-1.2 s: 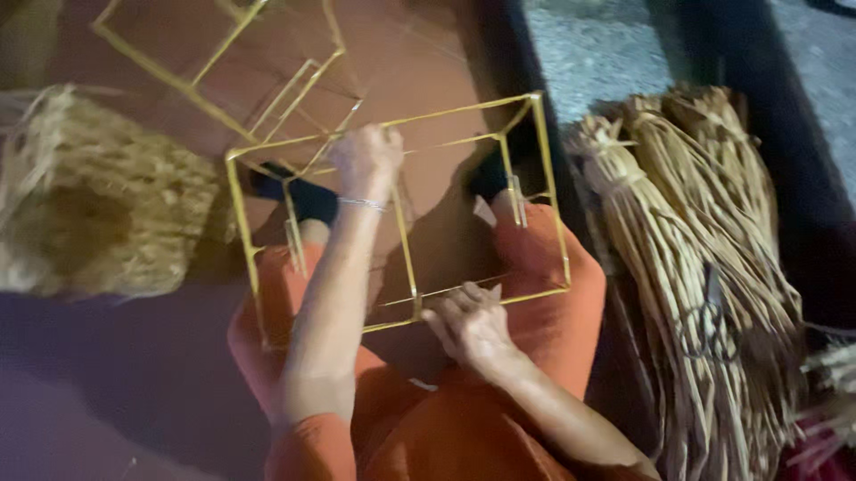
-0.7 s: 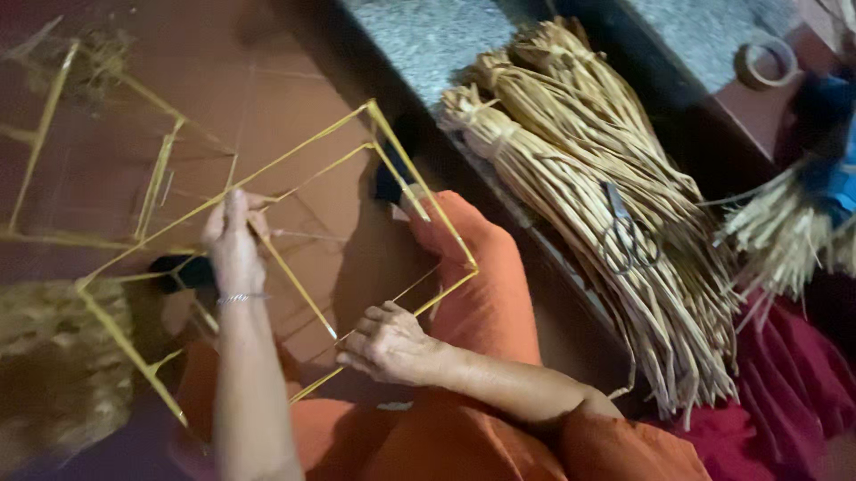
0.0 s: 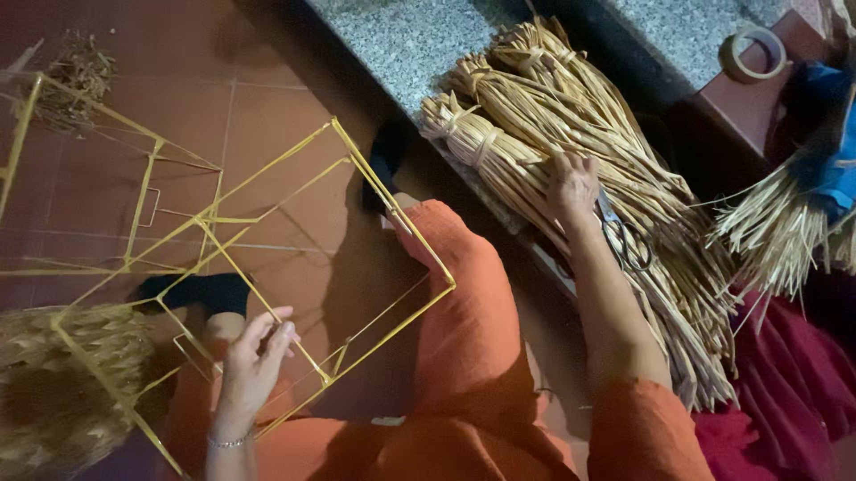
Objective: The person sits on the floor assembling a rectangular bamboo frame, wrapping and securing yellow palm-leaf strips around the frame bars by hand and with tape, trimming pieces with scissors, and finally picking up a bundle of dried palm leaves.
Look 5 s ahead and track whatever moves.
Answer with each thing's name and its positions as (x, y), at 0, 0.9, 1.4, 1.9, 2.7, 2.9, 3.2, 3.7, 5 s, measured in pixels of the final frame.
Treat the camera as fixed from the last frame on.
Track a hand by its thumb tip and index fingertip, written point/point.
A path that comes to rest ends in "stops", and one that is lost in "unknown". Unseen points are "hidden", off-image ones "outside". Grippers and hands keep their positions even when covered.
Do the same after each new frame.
tied bundle of dried palm leaves: (588, 158) (588, 158) (588, 158) (588, 158) (632, 133) (621, 143) (604, 162) (592, 166) (588, 219)
left hand: (289, 329)/(290, 312) (287, 334)/(291, 317) (284, 338)/(287, 321) (291, 341)/(287, 319) (287, 355)/(277, 333) (290, 360)/(283, 340) (289, 360)/(285, 337) (289, 369)/(278, 349) (480, 279)/(449, 218)
right hand: (548, 161)/(549, 148) (652, 112)/(648, 111) (627, 160)/(634, 168) (659, 133)/(660, 137) outside/(853, 60) outside (804, 270)/(801, 276) (542, 134)/(567, 107) (593, 207)/(581, 194)

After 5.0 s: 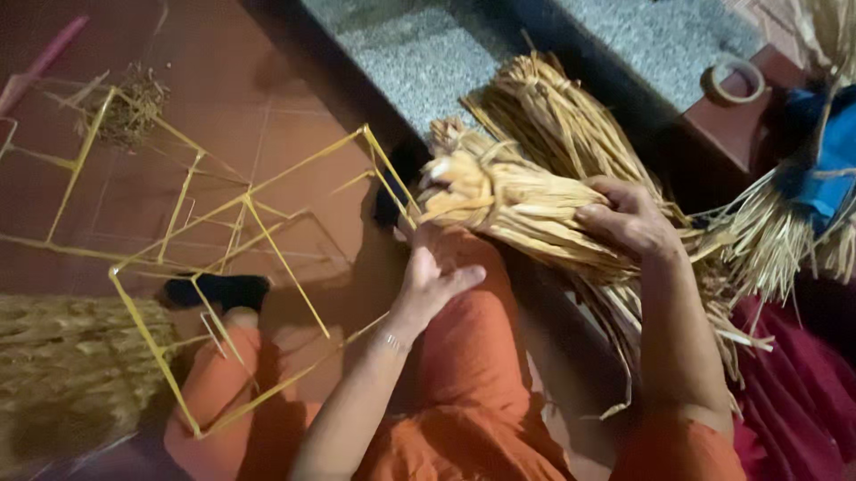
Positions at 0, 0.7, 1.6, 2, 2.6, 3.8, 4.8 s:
tied bundle of dried palm leaves: (575, 220) (530, 242) (523, 240) (525, 242) (526, 242) (515, 240) (496, 367)
left hand: (474, 271)/(448, 217) (399, 233)/(405, 215) (386, 236)/(396, 222) (389, 236)/(400, 222) (390, 243)/(402, 226) (386, 239)/(374, 211) (308, 245)/(333, 219)
right hand: (581, 211)/(572, 202) (519, 301)/(505, 298) (525, 304)/(515, 294) (524, 296)/(507, 280) (536, 289)/(544, 281) (687, 339)/(685, 351) outside/(840, 473)

